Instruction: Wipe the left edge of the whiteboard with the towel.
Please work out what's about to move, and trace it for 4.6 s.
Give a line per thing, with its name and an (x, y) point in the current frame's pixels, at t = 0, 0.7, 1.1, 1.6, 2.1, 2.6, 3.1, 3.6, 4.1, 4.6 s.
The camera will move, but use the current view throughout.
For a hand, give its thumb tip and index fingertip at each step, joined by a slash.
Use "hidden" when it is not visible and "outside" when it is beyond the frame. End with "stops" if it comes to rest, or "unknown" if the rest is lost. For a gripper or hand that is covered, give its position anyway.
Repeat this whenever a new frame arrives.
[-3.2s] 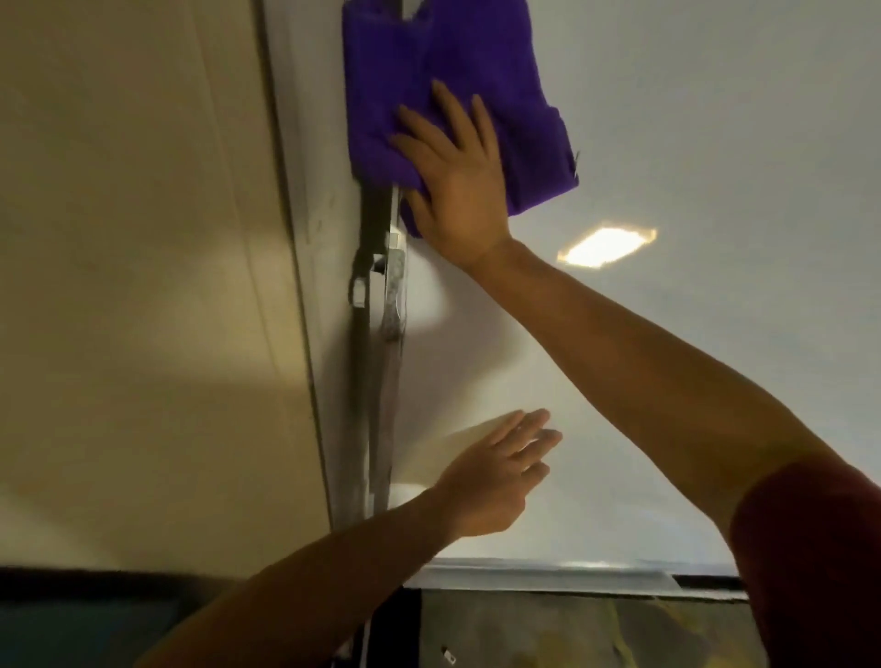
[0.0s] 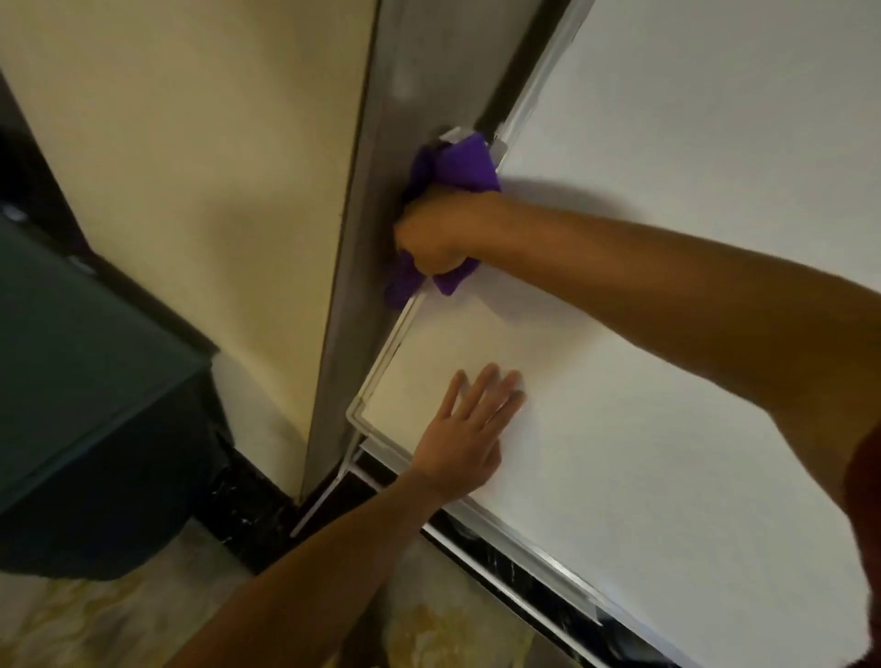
purple towel: (447, 207) (518, 81) (476, 161) (386, 323) (354, 384) (380, 346) (412, 270) (434, 251) (714, 398) outside
left hand: (488, 445)/(511, 398) (474, 441)/(481, 395) (441, 427)/(428, 429) (451, 439)/(438, 453) (448, 442)/(435, 456) (457, 441)/(438, 453) (455, 442)/(431, 449) (418, 410)/(425, 419) (597, 307)/(592, 301) outside
right hand: (419, 267)/(423, 257) (529, 96)/(509, 70) (449, 202)/(431, 178) (370, 336)/(377, 328) (349, 397)/(357, 388) (367, 377)/(380, 367) (396, 312)/(391, 302) (495, 230)/(487, 218) (770, 354)/(750, 364) outside

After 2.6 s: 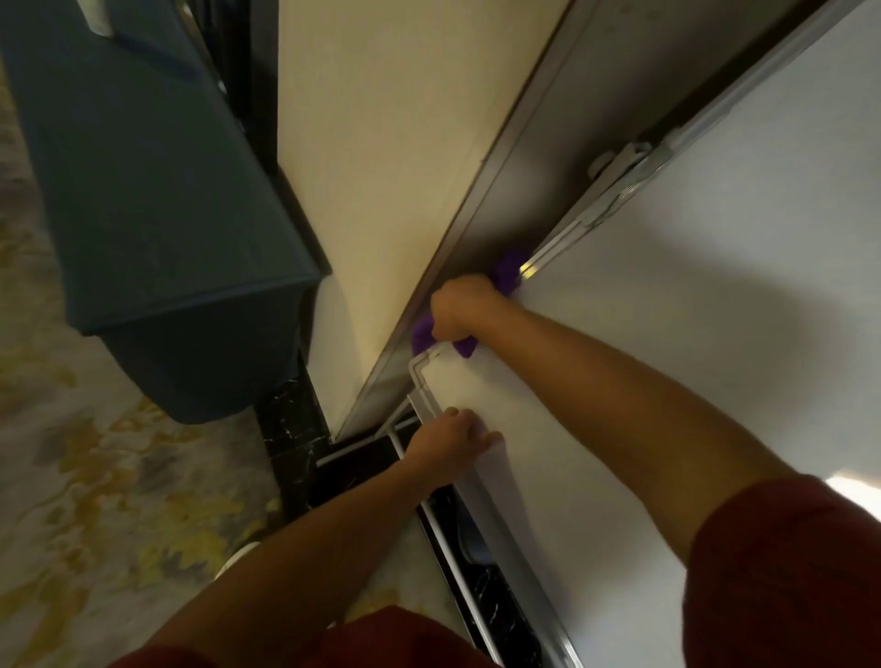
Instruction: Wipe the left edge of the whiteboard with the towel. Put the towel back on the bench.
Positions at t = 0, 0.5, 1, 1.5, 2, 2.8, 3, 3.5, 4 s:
purple towel: (465, 309) (525, 246) (556, 217) (817, 480) outside hidden hidden hidden hidden
left hand: (499, 431)/(475, 434) (496, 431)/(470, 429) (475, 380)/(477, 392) (709, 321)/(706, 318) outside unknown
right hand: (442, 331)/(457, 328) (494, 279)/(493, 271) (626, 216)/(622, 205) outside outside unknown

